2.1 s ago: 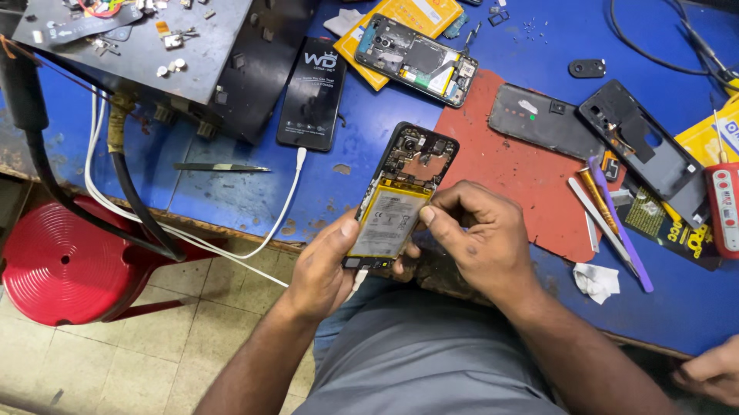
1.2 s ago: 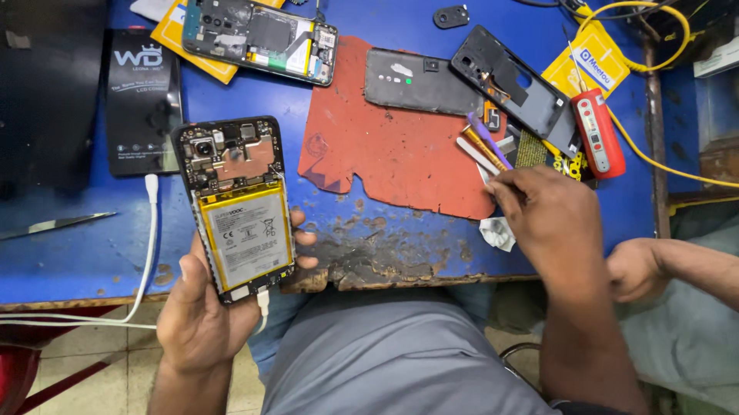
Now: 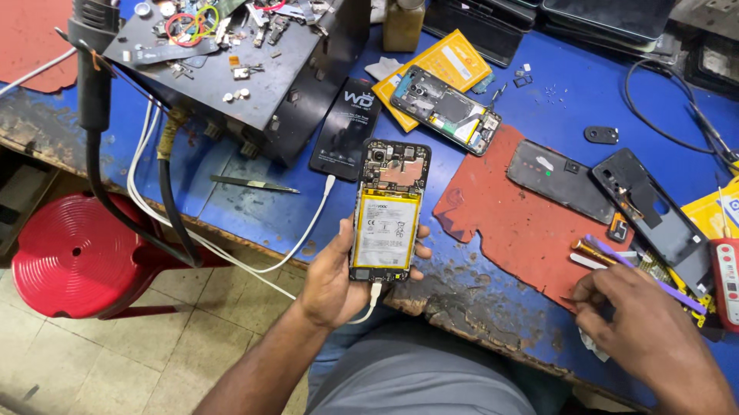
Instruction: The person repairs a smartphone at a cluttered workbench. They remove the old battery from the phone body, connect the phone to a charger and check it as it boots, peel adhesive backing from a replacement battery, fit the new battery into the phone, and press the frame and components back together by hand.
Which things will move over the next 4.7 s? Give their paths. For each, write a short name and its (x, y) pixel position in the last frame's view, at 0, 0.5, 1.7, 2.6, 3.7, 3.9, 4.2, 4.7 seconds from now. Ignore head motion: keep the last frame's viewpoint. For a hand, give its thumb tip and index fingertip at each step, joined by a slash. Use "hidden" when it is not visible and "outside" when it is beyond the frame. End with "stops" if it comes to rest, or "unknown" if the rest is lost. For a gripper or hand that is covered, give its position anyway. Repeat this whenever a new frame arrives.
black Oppo smartphone with open back: (390, 211) (407, 208) (408, 205) (376, 161) (455, 194) (461, 192) (470, 185) (470, 185)
yellow-edged silver phone battery: (386, 231) (402, 231) (396, 235) (440, 219) (553, 237) (551, 242) (524, 241) (508, 238)
thin flat metal pry strip: (572, 302) (465, 239) (439, 223) hidden hidden hidden hidden hidden
left hand: (342, 217)/(403, 202) (370, 229)/(416, 206) (361, 208)/(417, 212) (390, 215)/(359, 157) (430, 212)/(440, 175) (426, 211)/(431, 169) (485, 234)/(482, 204) (497, 246)/(495, 249)
right hand: (579, 308)/(585, 293) (471, 261)/(473, 245) (447, 233)/(446, 217) (457, 227)/(467, 214) (579, 245)/(585, 226) (577, 248)/(583, 231) (552, 249)/(557, 231) (538, 264)/(533, 241)

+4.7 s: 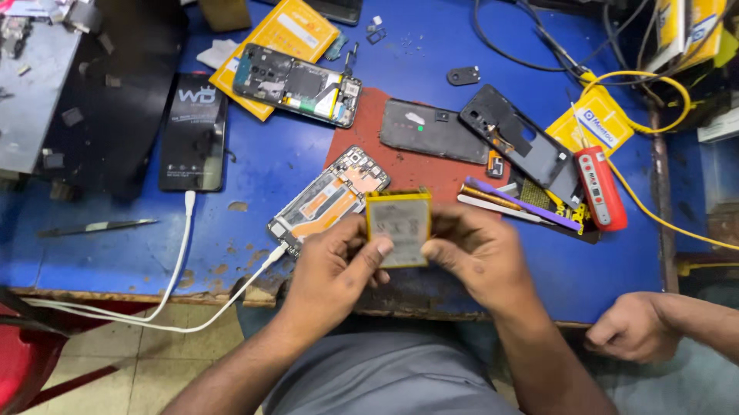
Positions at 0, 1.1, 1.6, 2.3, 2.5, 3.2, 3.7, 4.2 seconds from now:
black Oppo smartphone with open back: (330, 202) (231, 137) (233, 148) (237, 161) (241, 169) (258, 172) (267, 171) (268, 172)
yellow-edged silver phone battery: (398, 231) (398, 292) (405, 280) (448, 263) (437, 272) (465, 277) (441, 258) (435, 243)
left hand: (388, 245)/(390, 245) (178, 146)/(231, 119) (181, 157)/(229, 123) (188, 168)/(231, 137) (190, 180)/(231, 141) (209, 180)/(253, 148) (218, 178)/(265, 147) (221, 178)/(266, 149)
right hand: (432, 251)/(425, 225) (419, 305)/(429, 292) (425, 290)/(430, 275) (438, 277)/(436, 259) (426, 286)/(427, 266) (512, 279)/(435, 224) (443, 258)/(440, 243) (437, 245)/(432, 223)

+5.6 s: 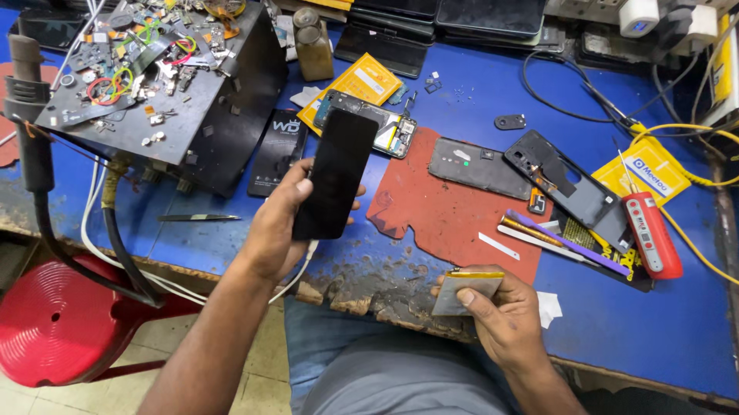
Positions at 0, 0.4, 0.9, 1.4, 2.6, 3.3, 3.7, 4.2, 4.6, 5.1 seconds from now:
black Oppo smartphone with open back: (335, 174) (328, 176) (323, 176) (337, 178) (332, 175) (313, 178) (338, 199) (396, 205) (393, 202) (428, 186)
yellow-edged silver phone battery: (466, 293) (467, 293) (487, 305) hidden (504, 224) (489, 215) (442, 245) (433, 242) stops
white charging cable: (179, 294) (179, 294) (179, 294) (179, 294) (179, 294) (179, 294) (179, 294) (179, 294) (207, 306) (197, 313)
left hand: (309, 184)/(333, 162) (301, 174)/(326, 162) (292, 171)/(324, 162) (319, 184)/(336, 168) (298, 167)/(339, 160) (276, 176)/(319, 160) (309, 199)/(339, 189) (313, 210)/(329, 200) (346, 259)/(342, 264) (320, 271)/(326, 265)
right hand: (466, 296)/(461, 280) (467, 295)/(462, 277) (476, 320)/(466, 302) outside (539, 213)/(502, 190) (496, 212)/(492, 188) (448, 245)/(469, 202) (398, 226)/(391, 208) (379, 232)/(389, 204) (433, 200)/(423, 184)

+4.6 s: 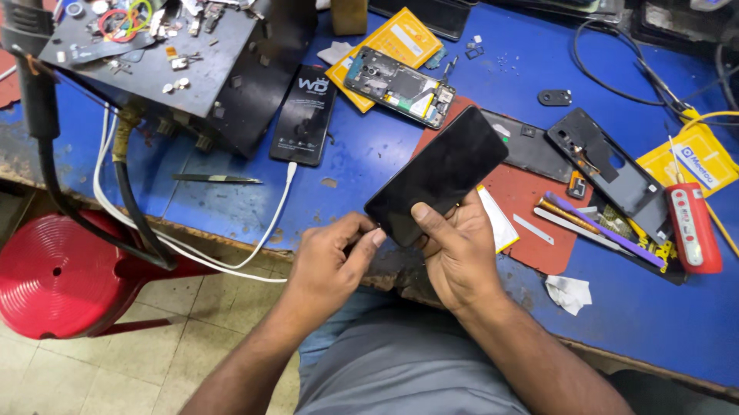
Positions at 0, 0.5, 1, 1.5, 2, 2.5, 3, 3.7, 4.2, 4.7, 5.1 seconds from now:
black Oppo smartphone with open back: (436, 175) (476, 160) (441, 173) (460, 167) (455, 171) (424, 183) (404, 196) (410, 197) (412, 194) (415, 192) (418, 192)
left hand: (380, 232)/(374, 237) (354, 243)/(359, 238) (396, 234)/(406, 227) (394, 233)/(400, 229) (389, 238)/(393, 240) (385, 224)/(386, 186) (373, 200)/(382, 185) (371, 190)/(378, 193) (377, 201)/(381, 192) stops
right hand: (419, 206)/(430, 177) (481, 175)/(469, 158) (449, 191)/(435, 176) (446, 198)/(449, 168) (432, 208)/(444, 182) (404, 232)/(412, 199) (430, 226)/(425, 202) (436, 224)/(432, 200) (438, 219)/(432, 198) (442, 217)/(441, 198) (442, 217)/(444, 200)

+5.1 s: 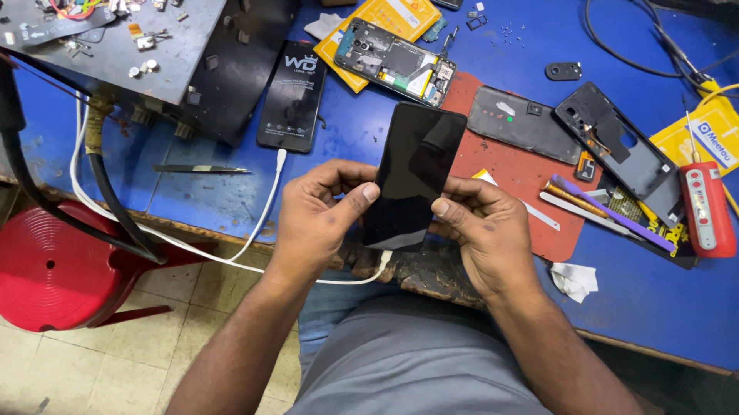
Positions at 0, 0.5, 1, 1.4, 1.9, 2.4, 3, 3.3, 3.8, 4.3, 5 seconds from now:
black Oppo smartphone with open back: (413, 178) (413, 176) (402, 170) (396, 179) (397, 180) (398, 176) (400, 171) (394, 179) (354, 185) (361, 199) (397, 190)
yellow-edged silver phone battery: (485, 181) (485, 181) (485, 181) (485, 181) (485, 181) (485, 181) (485, 181) (485, 181) (485, 181) (485, 181) (511, 188)
left hand: (374, 189)/(379, 175) (375, 188)/(379, 174) (363, 180)/(362, 164) (349, 187)/(348, 170) (350, 187)/(349, 172) (361, 184)/(364, 167) (368, 180)/(367, 159) (381, 211)/(366, 161) (387, 231)/(332, 155) (381, 243)/(333, 172) (423, 235)/(393, 176)
right hand: (440, 203)/(442, 185) (440, 202)/(438, 183) (446, 188)/(436, 155) (433, 198)/(427, 164) (429, 202)/(426, 167) (429, 201)/(425, 168) (434, 191)/(437, 162) (430, 197)/(436, 169) (408, 196)/(408, 170) (469, 162)/(465, 146) (518, 204)/(524, 183)

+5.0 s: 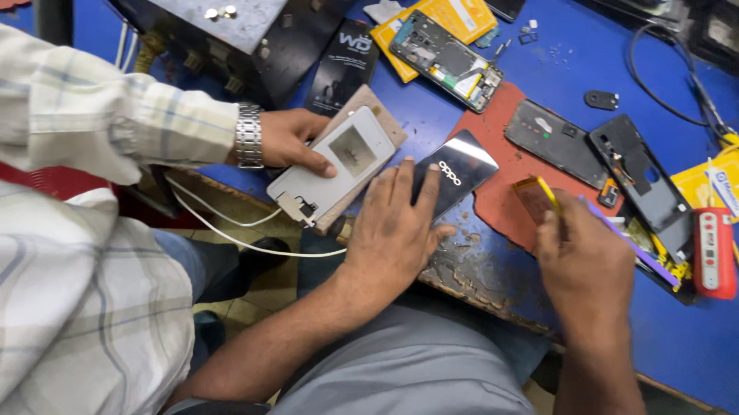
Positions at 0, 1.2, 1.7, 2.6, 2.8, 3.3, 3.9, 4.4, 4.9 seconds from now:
yellow-edged silver phone battery: (538, 201) (424, 114) (391, 118) (248, 55) (248, 55) hidden hidden hidden hidden
black Mintop replacement screen with white back: (333, 165) (342, 169) (327, 177) (349, 153) (398, 152) (541, 183) (595, 186) (657, 188) outside
disassembled phone frame with teal top: (446, 61) (446, 61) (446, 61) (446, 61) (446, 61) (446, 61) (446, 61) (459, 71) (500, 64)
left hand: (451, 230)/(435, 167) (344, 212)/(318, 156) (339, 197)/(324, 160) (322, 185)/(323, 163) (380, 192)/(379, 171) (480, 232)/(486, 207) (514, 213)/(521, 176) (437, 79)/(486, 46) (511, 78)/(526, 47)
right hand: (544, 216)/(553, 197) (427, 134)/(433, 102) (390, 143)/(406, 103) (459, 91)/(456, 55) (466, 188)/(461, 159) (536, 233)/(539, 207) (594, 234)/(600, 205) (637, 236)/(659, 209) (715, 204)/(724, 182)

